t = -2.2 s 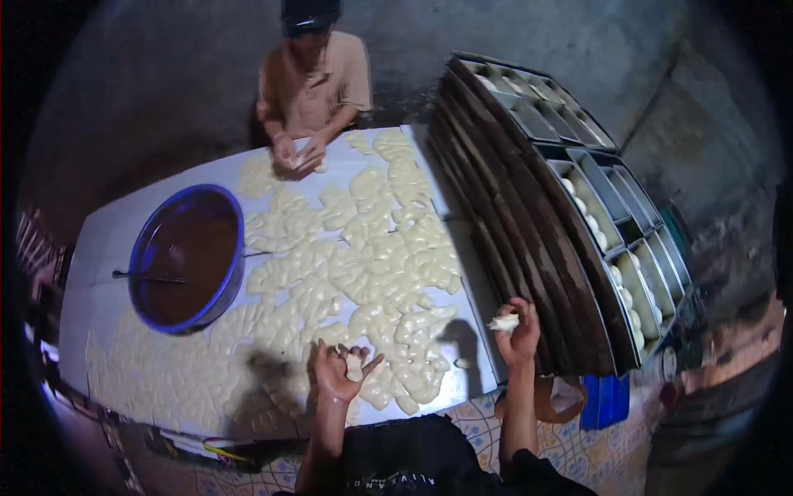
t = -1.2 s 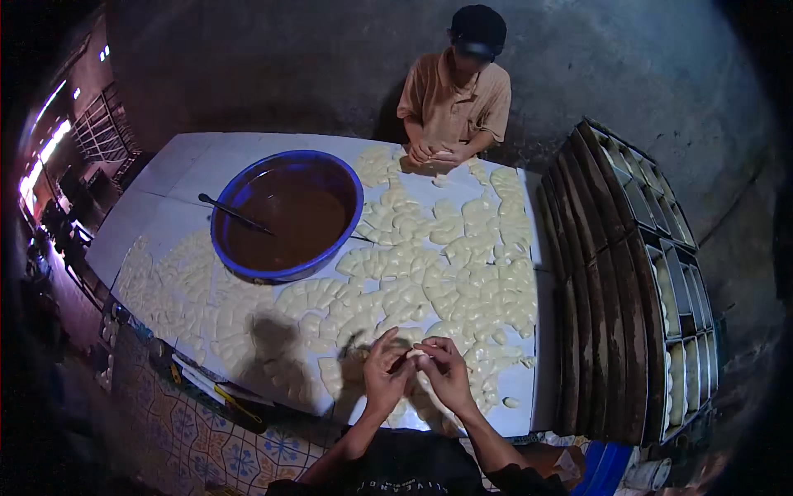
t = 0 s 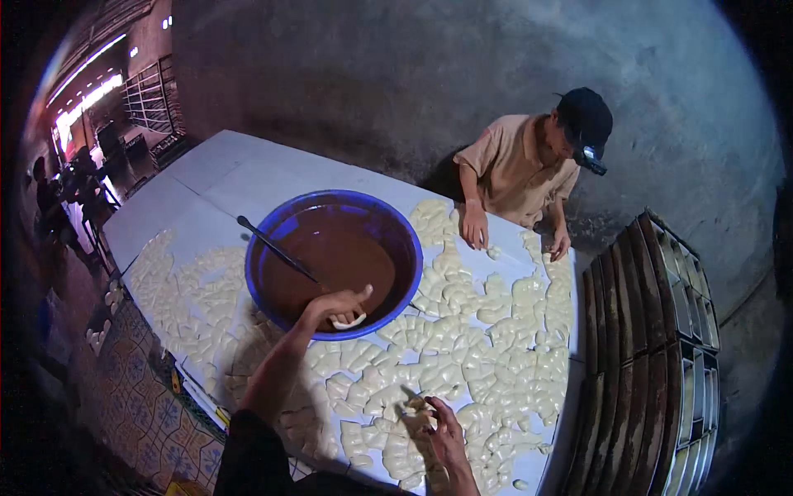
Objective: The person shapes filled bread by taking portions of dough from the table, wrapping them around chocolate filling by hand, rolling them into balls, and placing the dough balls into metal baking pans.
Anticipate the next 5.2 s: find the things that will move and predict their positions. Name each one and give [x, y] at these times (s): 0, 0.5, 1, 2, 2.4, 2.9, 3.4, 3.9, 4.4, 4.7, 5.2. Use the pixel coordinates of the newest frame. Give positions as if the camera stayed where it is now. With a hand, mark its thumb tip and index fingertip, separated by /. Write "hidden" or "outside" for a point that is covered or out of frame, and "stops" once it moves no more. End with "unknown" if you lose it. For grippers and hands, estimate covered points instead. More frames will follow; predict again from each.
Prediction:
filled dough piece: [348, 321] [347, 317] [418, 406] [457, 477] [521, 473] stops
filled dough piece: hidden hidden hidden hidden hidden [546, 442] [452, 451] [397, 324] [413, 380] [436, 409] [447, 464]
left hand: [369, 288]/[359, 316] [372, 288]/[356, 308] [403, 381]/[420, 389] [443, 473]/[458, 433] [457, 471]/[465, 432] [434, 448]/[440, 440] [445, 446]/[444, 439] [370, 298]/[386, 305] [374, 324]/[409, 354] [429, 407]/[428, 396] [442, 455]/[441, 449]
right hand: [440, 427]/[432, 394] [438, 413]/[429, 396] [430, 411]/[420, 410] [456, 467]/[468, 447] [517, 477]/[516, 465] [540, 437]/[543, 431] [485, 437]/[463, 419] [454, 434]/[468, 386] [439, 409]/[436, 391] [441, 421]/[441, 411] [448, 463]/[448, 454]

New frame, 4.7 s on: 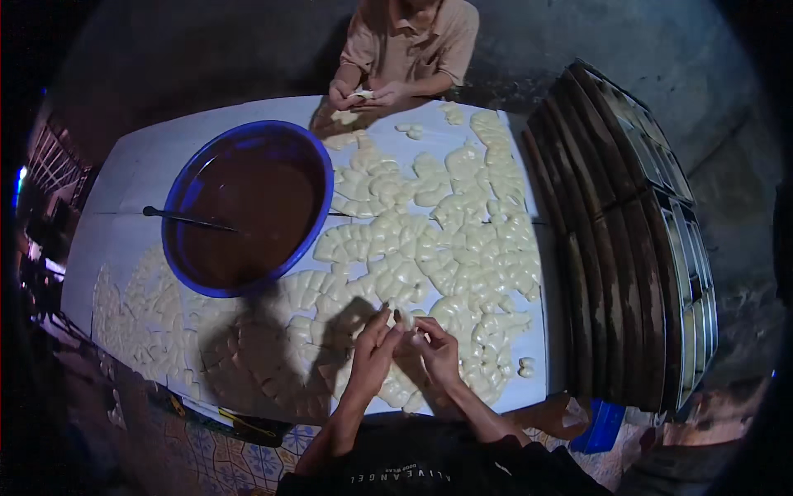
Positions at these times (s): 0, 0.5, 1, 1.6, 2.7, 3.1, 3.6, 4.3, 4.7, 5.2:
filled dough piece: [401, 321] [436, 378] [523, 392] hidden [541, 369] stops
filled dough piece: hidden hidden hidden [506, 298] [459, 372] [445, 349] [300, 227] [396, 324] [430, 359] [471, 387]
left hand: [393, 321]/[390, 308] [431, 368]/[428, 362] [472, 394]/[483, 375] [446, 368]/[443, 359] [448, 351]/[445, 321] [445, 357]/[442, 349] [270, 216]/[292, 222] [350, 302]/[387, 303] [431, 365]/[425, 343] [469, 384]/[465, 378]
right hand: [415, 330]/[412, 320] [439, 377]/[435, 366] [513, 394]/[521, 365] [504, 304]/[509, 289] [465, 368]/[462, 356] [468, 344]/[444, 331] [458, 331]/[445, 276] [421, 328]/[406, 320] [444, 363]/[439, 354] [481, 378]/[481, 366]

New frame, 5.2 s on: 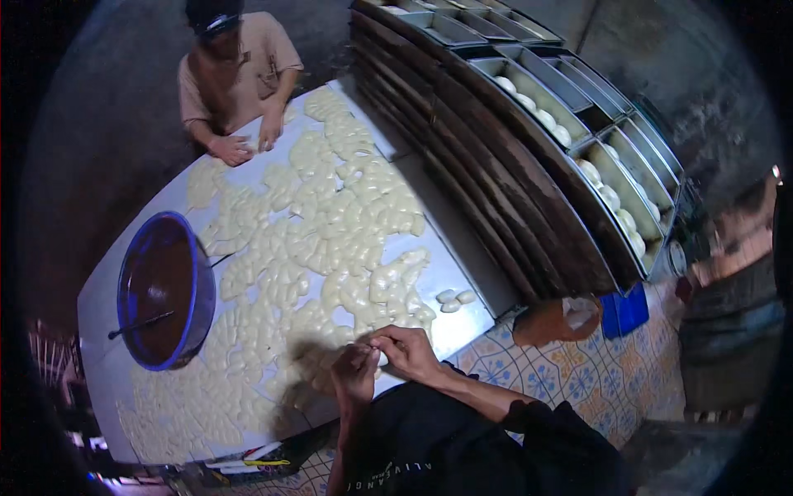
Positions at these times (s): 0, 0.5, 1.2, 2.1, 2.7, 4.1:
small oval dough ball: [450, 306] [450, 306] hidden [628, 142] hidden hidden
filled dough piece: [446, 295] [446, 295] [437, 289] [631, 140] hidden hidden
filled dough piece: [466, 296] hidden hidden [632, 145] hidden hidden
filled dough piece: [374, 351] [456, 289] hidden hidden hidden hidden
left hand: [372, 349]/[367, 344] [404, 337]/[400, 327] [372, 338]/[370, 336] [375, 328]/[375, 323] [329, 353]/[330, 356] [436, 289]/[416, 262]
right hand: [377, 339]/[373, 327] [460, 295]/[449, 284] [436, 288]/[431, 286] [628, 120]/[623, 116] [418, 334]/[404, 323] [425, 243]/[423, 238]

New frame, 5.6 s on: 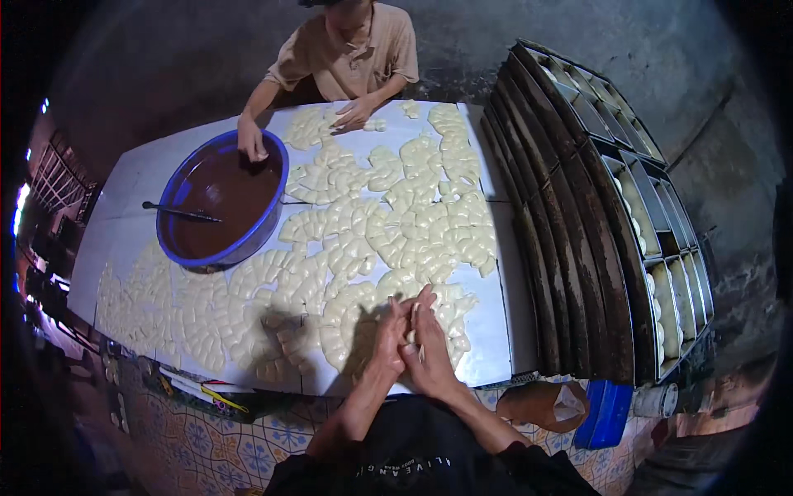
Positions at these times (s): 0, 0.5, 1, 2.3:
filled dough piece: [411, 335] [371, 339] [345, 318] [243, 242]
left hand: [388, 294]/[416, 292] [347, 304]/[380, 290] [339, 319]/[341, 313] [258, 196]/[254, 202]
right hand: [402, 344]/[419, 303] [375, 346]/[369, 329] [347, 315]/[344, 300] [312, 292]/[319, 264]

